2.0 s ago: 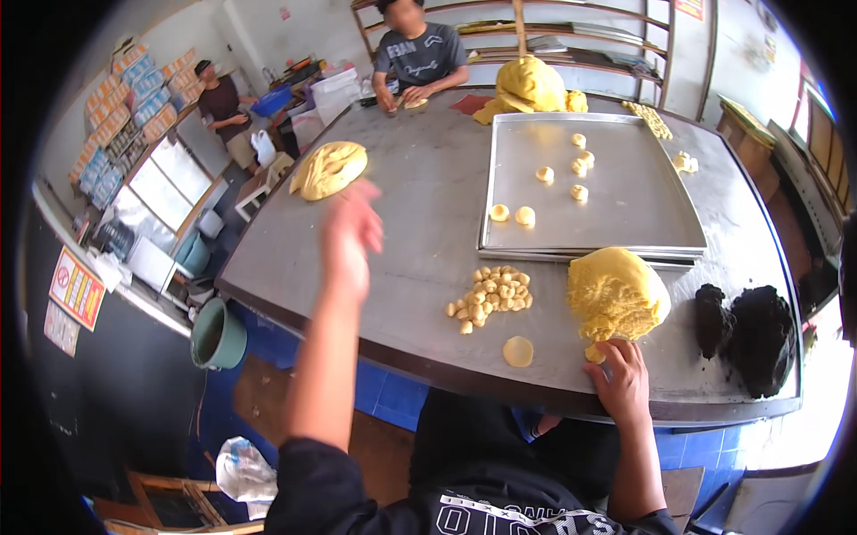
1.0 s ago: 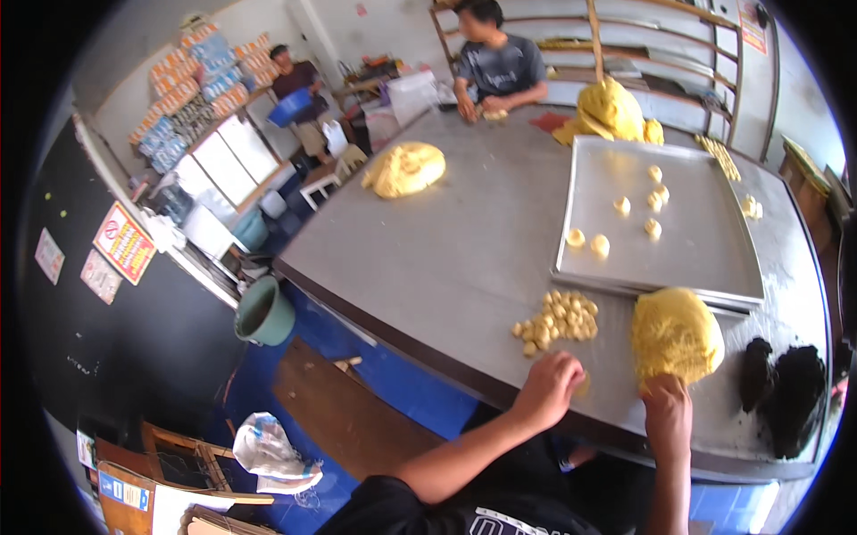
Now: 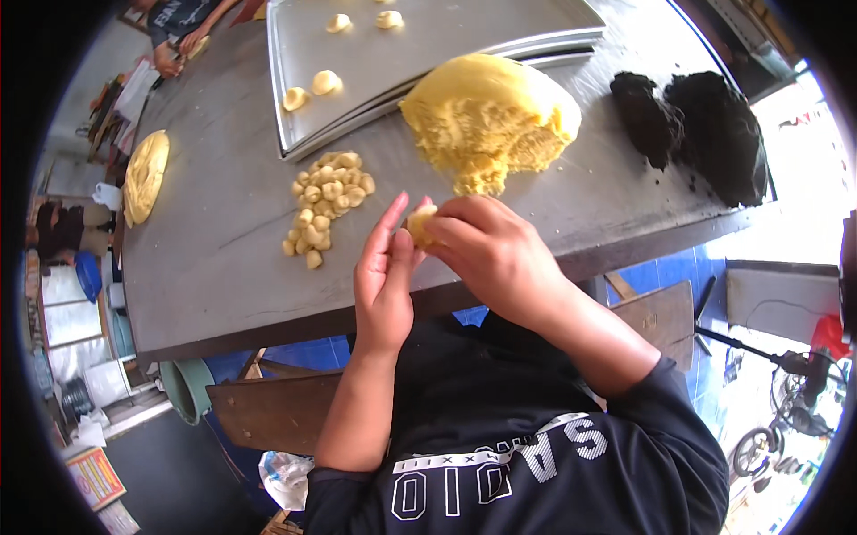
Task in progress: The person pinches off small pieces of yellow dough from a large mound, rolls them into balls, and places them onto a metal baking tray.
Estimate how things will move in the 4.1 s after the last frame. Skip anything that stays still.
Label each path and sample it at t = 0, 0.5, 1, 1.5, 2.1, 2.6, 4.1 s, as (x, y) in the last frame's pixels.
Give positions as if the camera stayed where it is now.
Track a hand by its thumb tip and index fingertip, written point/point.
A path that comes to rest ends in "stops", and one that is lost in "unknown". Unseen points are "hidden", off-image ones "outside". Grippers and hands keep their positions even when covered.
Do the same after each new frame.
pale dough wrapper piece: (418, 225) (398, 263) (406, 288) (403, 260) (400, 264) (409, 279) (431, 253)
small yellow dough lump: (427, 218) (404, 264) (404, 261) (404, 258) (403, 263) (409, 278) hidden
left hand: (390, 230)/(392, 197) (433, 260)/(404, 245) (455, 292)/(422, 259) (395, 263)/(420, 249) (389, 239)/(405, 248) (453, 288)/(421, 264) (488, 285)/(446, 267)
right hand: (442, 249)/(434, 230) (430, 289)/(417, 280) (426, 269)/(417, 243) (483, 225)/(482, 224) (491, 235)/(476, 219) (453, 268)/(445, 255) (471, 247)/(453, 223)

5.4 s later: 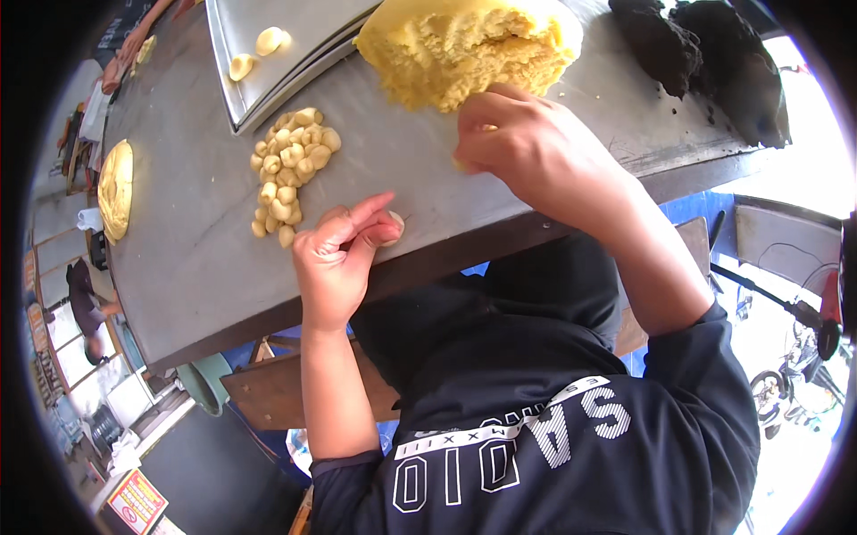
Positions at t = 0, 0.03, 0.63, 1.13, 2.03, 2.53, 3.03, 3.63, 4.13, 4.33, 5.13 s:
pale dough wrapper piece: (392, 226) (394, 225) (383, 226) (383, 226) (327, 177) (252, 32) stops
pale dough wrapper piece: hidden hidden hidden hidden hidden (284, 237) (367, 223) (367, 225) (367, 227) (369, 230) (390, 217)
small yellow dough lump: (469, 150) (471, 151) (439, 151) (473, 134) (489, 168) (487, 146) (491, 159) (503, 146) (513, 161) (486, 178) (395, 211)
left hand: (390, 232)/(377, 178) (389, 234)/(376, 182) (373, 233)/(371, 220) (362, 219)/(343, 192) (301, 199)/(281, 184) (290, 240)/(276, 238) (369, 237)/(361, 213) (421, 130)/(391, 161) (340, 199)/(337, 194) (353, 227)/(344, 225) (429, 210)/(397, 202)
right hand: (479, 156)/(471, 149) (483, 164)/(474, 155) (465, 158)/(453, 147) (492, 179)/(463, 158) (497, 185)/(483, 171) (496, 166)/(490, 140) (500, 169)/(501, 149) (503, 155)/(508, 143) (509, 174)/(506, 149) (498, 191)/(488, 164) (429, 255)/(401, 226)

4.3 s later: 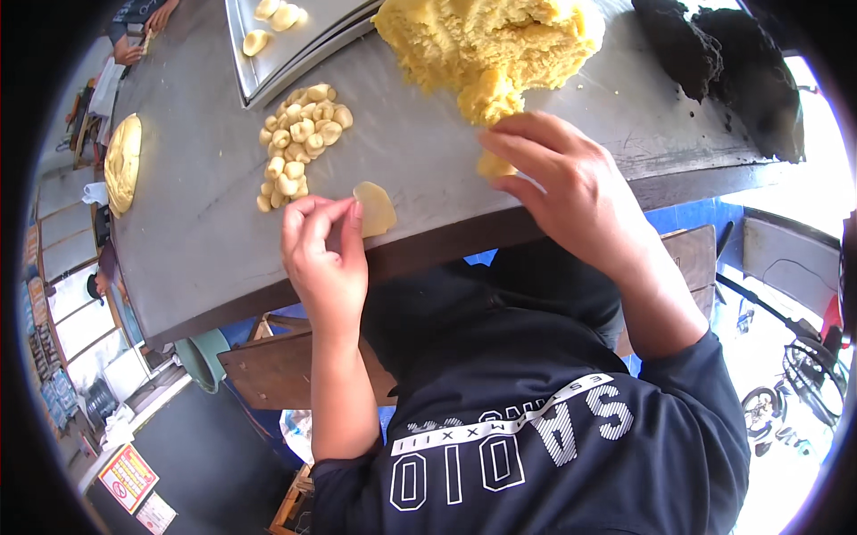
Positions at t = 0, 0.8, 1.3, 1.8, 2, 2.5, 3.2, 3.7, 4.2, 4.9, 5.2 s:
pale dough wrapper piece: (374, 210) (395, 197) (410, 234) (391, 200) (394, 201) (404, 197) (431, 229) (386, 216) (390, 185) (395, 210) (390, 211)
small yellow dough lump: (495, 163) (401, 191) (411, 233) (391, 198) (396, 198) (406, 195) hidden hidden hidden hidden hidden
left hand: (357, 207)/(348, 204) (435, 193)/(403, 183) (469, 261)/(421, 222) (403, 207)/(412, 179) (366, 184)/(407, 185) (458, 218)/(422, 182) (486, 246)/(441, 221) (447, 215)/(414, 221) (411, 197)/(406, 177) (391, 205)/(384, 160) (390, 201)/(386, 160)
right hand: (508, 177)/(498, 149) (433, 238)/(406, 206) (428, 215)/(399, 173) (499, 139)/(492, 127) (490, 159)/(480, 141) (472, 160)/(462, 149) (458, 212)/(434, 160) (499, 158)/(481, 126) (496, 117)/(486, 100) (446, 125)/(440, 113) (495, 140)/(481, 127)

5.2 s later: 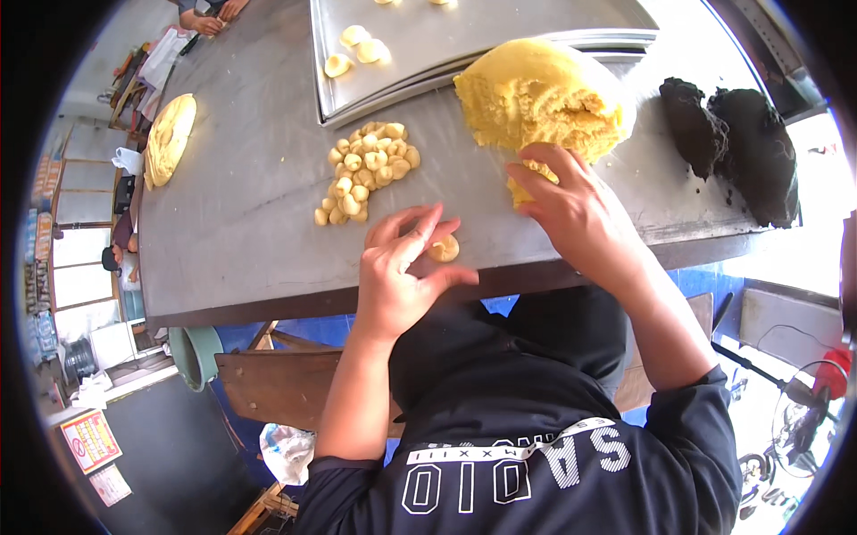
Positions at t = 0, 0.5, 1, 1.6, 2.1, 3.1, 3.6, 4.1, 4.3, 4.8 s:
pale dough wrapper piece: (443, 247) (442, 242) (434, 241) (432, 247) (429, 244) (398, 133) hidden hidden hidden hidden
pale dough wrapper piece: hidden hidden hidden hidden hidden hidden (368, 238) (426, 241) stops
small yellow dough lump: (529, 182) (515, 176) (543, 190) (536, 201) (529, 211) (518, 206) (549, 201) (533, 188) (538, 191) (553, 197)
left hand: (442, 239)/(448, 203) (432, 252)/(437, 237) (448, 257)/(408, 187) (427, 246)/(420, 201) (435, 251)/(417, 204) (386, 214)/(351, 165) (368, 243)/(359, 227) (428, 252)/(426, 228) (430, 266)/(423, 237) (501, 179)/(470, 195)
right hand: (540, 203)/(531, 191) (544, 183)/(532, 176) (548, 211)/(538, 185) (542, 216)/(543, 212) (547, 213)/(538, 201) (531, 232)/(519, 211) (553, 217)/(551, 204) (533, 204)/(537, 193) (532, 213)/(539, 197) (560, 208)/(557, 201)

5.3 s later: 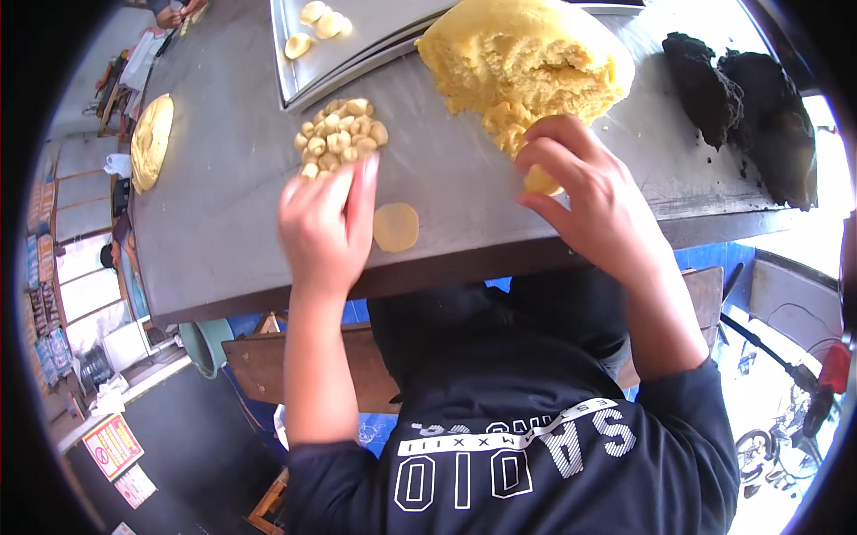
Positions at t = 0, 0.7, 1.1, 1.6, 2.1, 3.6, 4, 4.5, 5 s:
pale dough wrapper piece: (395, 226) (421, 183) (412, 222) (426, 257) (398, 228) (372, 230) (395, 205) (415, 226) (415, 227)
small yellow dough lump: (541, 181) (429, 181) (417, 221) (408, 224) (398, 226) hidden hidden hidden hidden
left hand: (370, 168)/(370, 168) (385, 189)/(374, 145) (452, 218)/(417, 203) (483, 280)/(444, 233) (415, 212)/(428, 228) (399, 209)/(393, 240) (412, 223)/(414, 199) (414, 229)/(416, 177) (429, 236)/(408, 186)
right hand: (527, 185)/(535, 168) (450, 215)/(438, 184) (450, 263)/(427, 231) (435, 241)/(408, 198) (525, 167)/(520, 166) (524, 155)/(512, 114) (516, 159)/(512, 148) (515, 201)/(505, 194) (537, 191)/(520, 174)

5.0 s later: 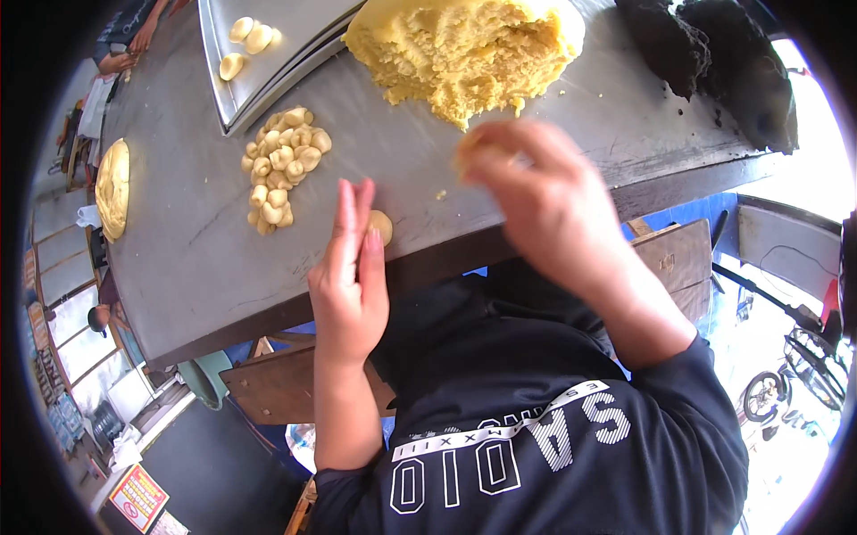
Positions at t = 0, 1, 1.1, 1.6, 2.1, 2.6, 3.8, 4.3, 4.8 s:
pale dough wrapper piece: hidden hidden hidden hidden (272, 222) (364, 224) (363, 231) (384, 187) (382, 220)
small yellow dough lump: (471, 158) (473, 152) (468, 160) (478, 140) (472, 137) (478, 151) (519, 152) (408, 198) (390, 217)
left hand: (395, 234)/(363, 187) (378, 167)/(362, 176) (377, 176)/(363, 186) (280, 197)/(248, 189) (286, 227)/(275, 207) (371, 243)/(357, 216) (341, 227)/(334, 233) (353, 198)/(341, 157) (439, 218)/(391, 201)
right hand: (501, 171)/(479, 154) (491, 174)/(468, 152) (498, 183)/(467, 156) (492, 175)/(477, 150) (486, 162)/(473, 152) (484, 171)/(486, 141) (513, 167)/(515, 151) (443, 217)/(420, 184) (422, 261)/(409, 246)

